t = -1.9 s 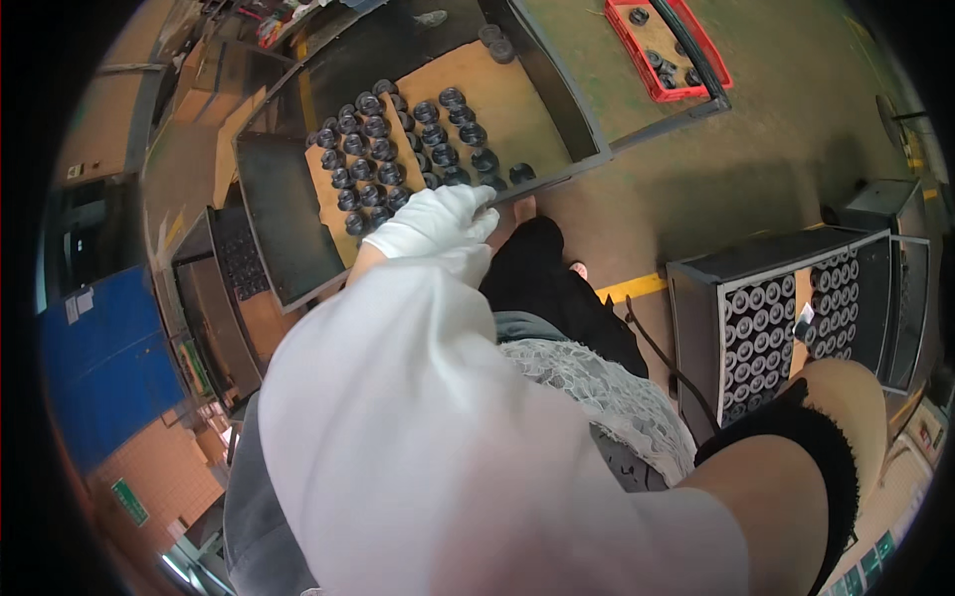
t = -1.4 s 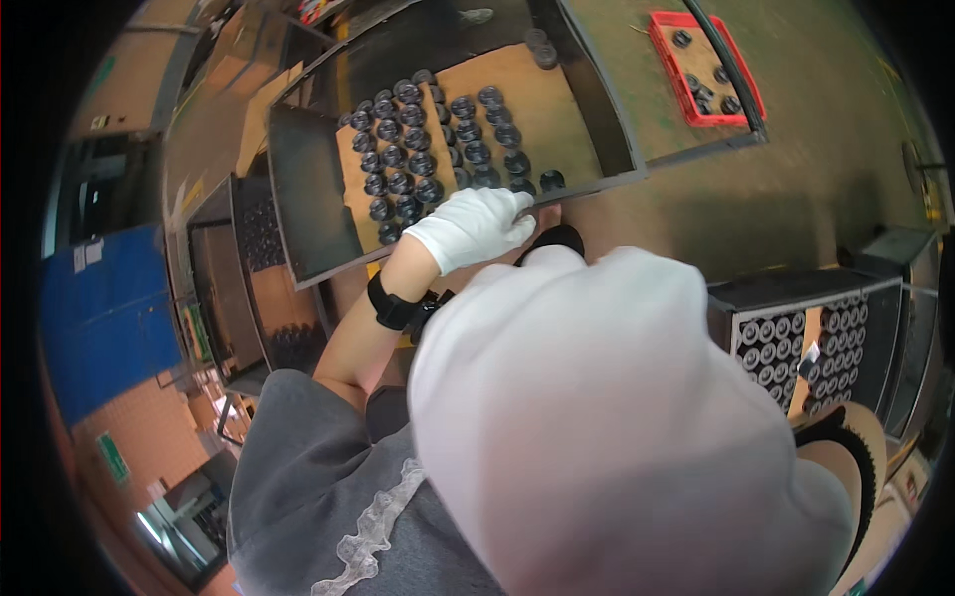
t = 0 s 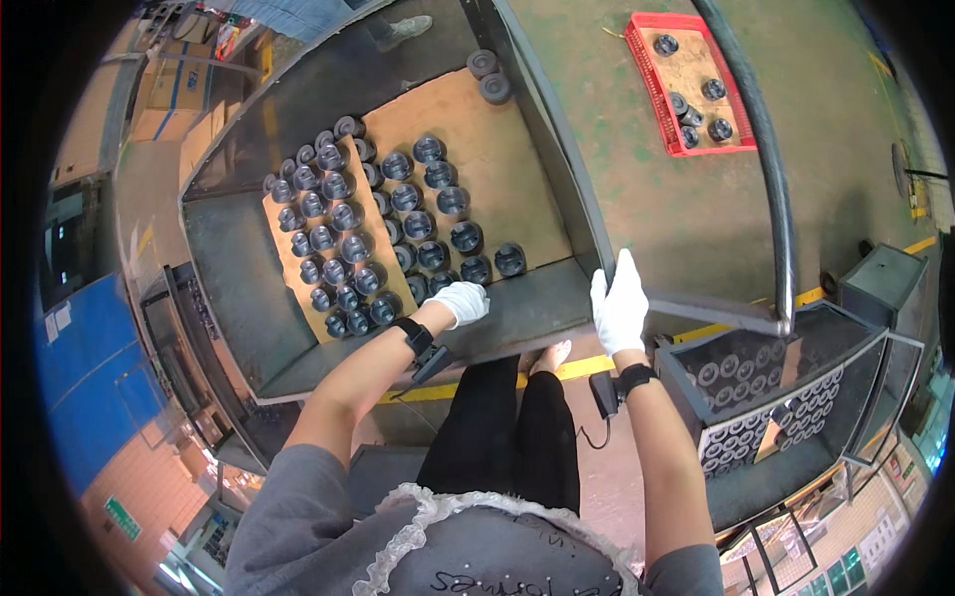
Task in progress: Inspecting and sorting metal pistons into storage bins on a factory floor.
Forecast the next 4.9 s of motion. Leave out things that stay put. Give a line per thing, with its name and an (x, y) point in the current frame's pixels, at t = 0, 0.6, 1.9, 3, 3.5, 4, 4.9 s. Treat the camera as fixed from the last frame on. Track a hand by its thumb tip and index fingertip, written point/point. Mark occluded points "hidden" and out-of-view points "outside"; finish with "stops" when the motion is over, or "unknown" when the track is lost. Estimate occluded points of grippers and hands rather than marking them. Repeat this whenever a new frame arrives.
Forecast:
thin metal rod: hidden hidden hidden hidden (479, 238) (452, 269) (415, 315)
left hand: (490, 304)/(476, 304) (543, 232)/(546, 228) (556, 201)/(549, 189) (532, 176)/(525, 165) (402, 253)/(406, 250) (315, 369)/(309, 357) (274, 366)/(272, 364)
right hand: (602, 274)/(625, 250) (597, 296)/(622, 267) (617, 312)/(641, 277) (608, 305)/(631, 271) (585, 282)/(613, 255) (354, 356)/(358, 354) (404, 316)/(404, 313)

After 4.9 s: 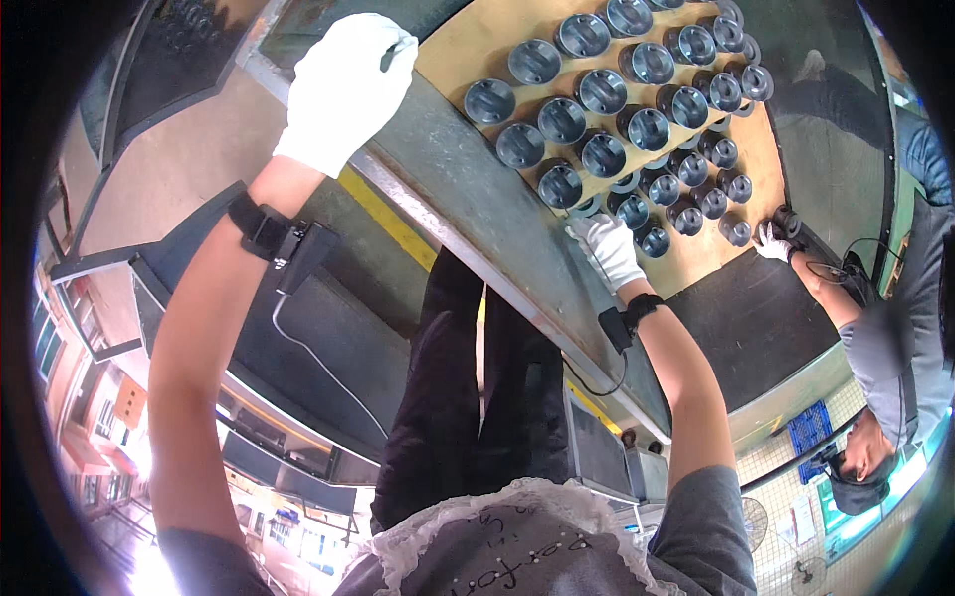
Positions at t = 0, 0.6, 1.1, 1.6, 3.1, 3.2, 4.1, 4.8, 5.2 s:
thin metal rod: (591, 255) (583, 228) (638, 222) (636, 182) (748, 138) (748, 134) (787, 121) (791, 126) (818, 92)
left hand: (404, 47)/(399, 37) (402, 59)/(402, 49) (396, 66)/(400, 61) (396, 70)/(399, 65) (377, 70)/(406, 34) (376, 70)/(404, 33) (372, 71)/(388, 28) (371, 74)/(388, 35) (377, 75)/(395, 35)
right hand: (574, 231)/(575, 225) (575, 205)/(574, 196) (622, 196)/(623, 196) (622, 159)/(623, 155) (722, 113)/(713, 122) (723, 109)/(714, 119) (756, 95)/(748, 110) (769, 98)/(763, 110) (801, 73)/(787, 77)

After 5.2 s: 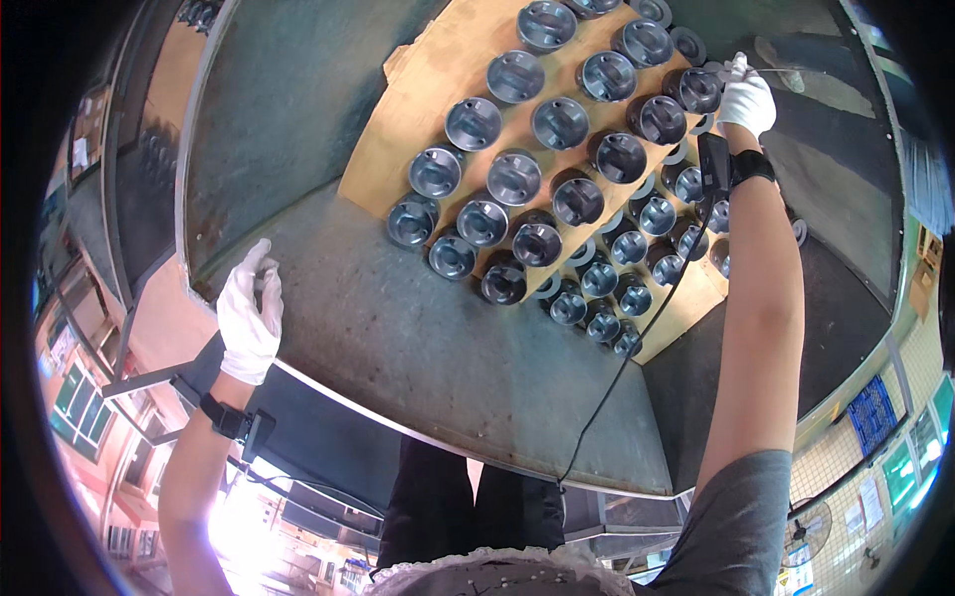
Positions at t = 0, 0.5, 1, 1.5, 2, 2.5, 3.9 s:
thin metal rod: (764, 70) (750, 59) (711, 46) outside outside (696, 8) (670, 76)
right hand: (736, 53)/(724, 65) (726, 43)/(725, 64) (687, 30)/(680, 48) outside/(671, 1) outside/(659, 1) outside/(658, 6) (654, 48)/(658, 56)

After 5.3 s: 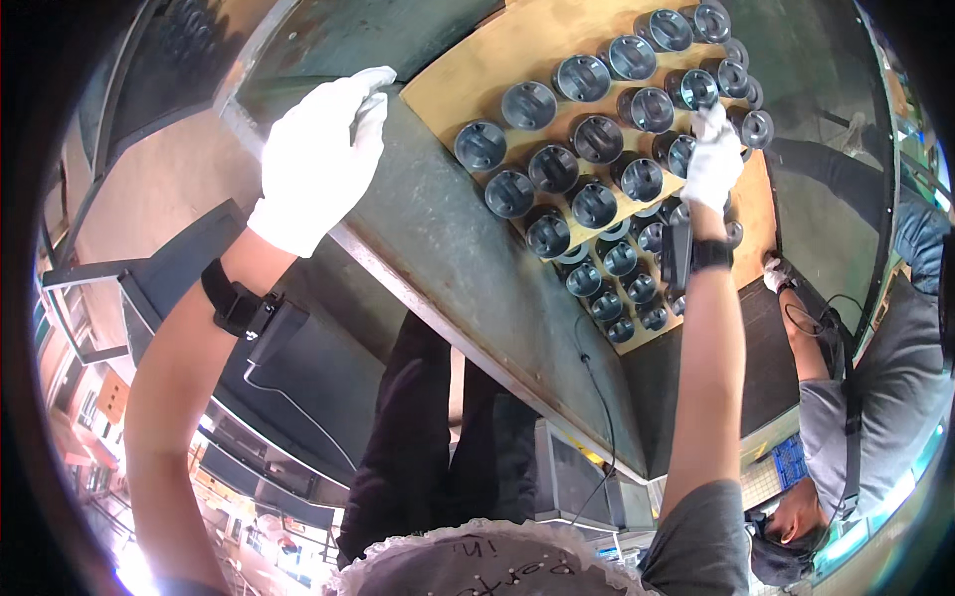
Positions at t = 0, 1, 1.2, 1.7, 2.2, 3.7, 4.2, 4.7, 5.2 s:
thin metal rod: (721, 134) (686, 147) (670, 134) (636, 171) (623, 217) (523, 269) (510, 218) (510, 178) (600, 150)
left hand: (368, 105)/(381, 73) (292, 32)/outside (309, 31)/(270, 5) (307, 31)/(276, 10) (311, 32)/(279, 12) unknown
right hand: (714, 109)/(702, 116) (656, 128)/(656, 131) (646, 118)/(646, 124) (600, 162)/(599, 144) (588, 204)/(586, 198) (515, 243)/(515, 239) (497, 197)/(499, 193) (493, 160)/(494, 153) (567, 137)/(564, 138)

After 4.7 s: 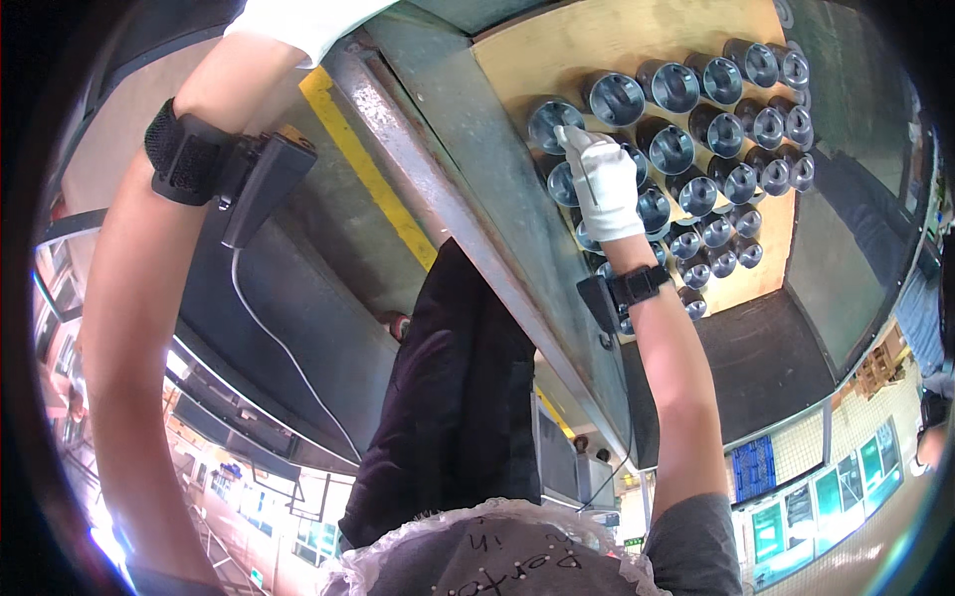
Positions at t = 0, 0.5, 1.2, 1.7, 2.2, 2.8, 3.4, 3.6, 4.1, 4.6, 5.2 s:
thin metal rod: (580, 168) (677, 165) (691, 118) (758, 159) (750, 134) (805, 156) (775, 112) (769, 108) (802, 119) (813, 126) (853, 144)
right hand: (566, 146)/(566, 138) (649, 143)/(642, 141) (657, 101)/(653, 93) (727, 123)/(714, 125) (719, 98)/(708, 105) (772, 107)/(752, 106) (749, 86)/(746, 92) (748, 80)/(741, 84) (777, 95)/(771, 97) (787, 97)/(779, 97) (827, 97)/(815, 97)

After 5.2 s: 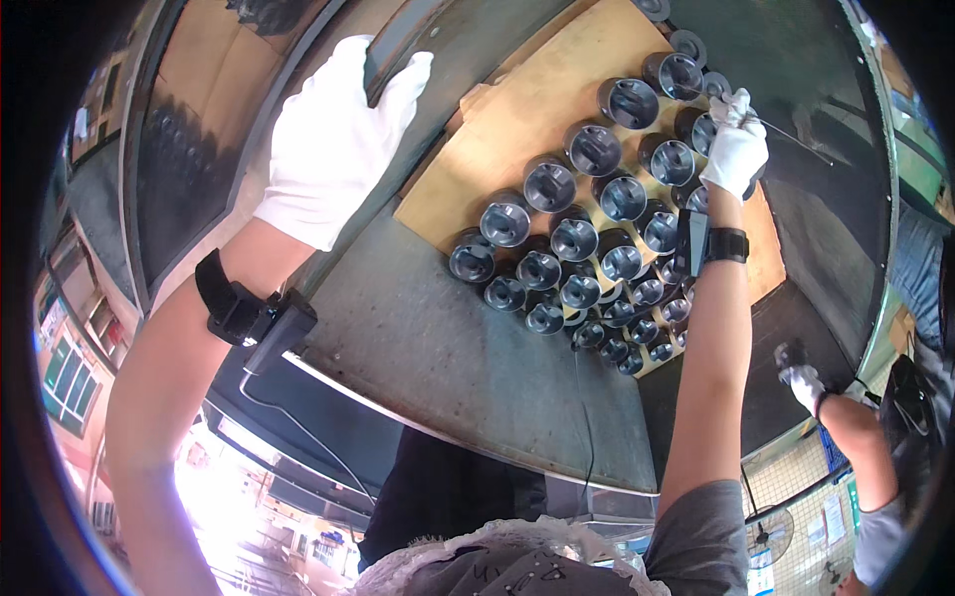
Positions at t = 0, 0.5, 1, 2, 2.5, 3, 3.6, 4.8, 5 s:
thin metal rod: (779, 133) (769, 115) (758, 73) (670, 450) (631, 417) (598, 386) (611, 357) (627, 360) (642, 358)
left hand: (420, 73)/(367, 49) (403, 88)/(392, 47) (416, 82)/(361, 56) (415, 32)/outside (495, 392)/(486, 376) (503, 411)/(496, 403) (538, 421)/(535, 406) (520, 416)/(521, 398) (520, 416)/(520, 398)
right hand: (727, 94)/(718, 98) (724, 96)/(718, 100) (710, 50)/(708, 66) (669, 421)/(654, 416) (625, 399)/(622, 400) (592, 374)/(599, 378) (600, 354)/(603, 351) (620, 353)/(619, 347) (629, 351)/(631, 348)

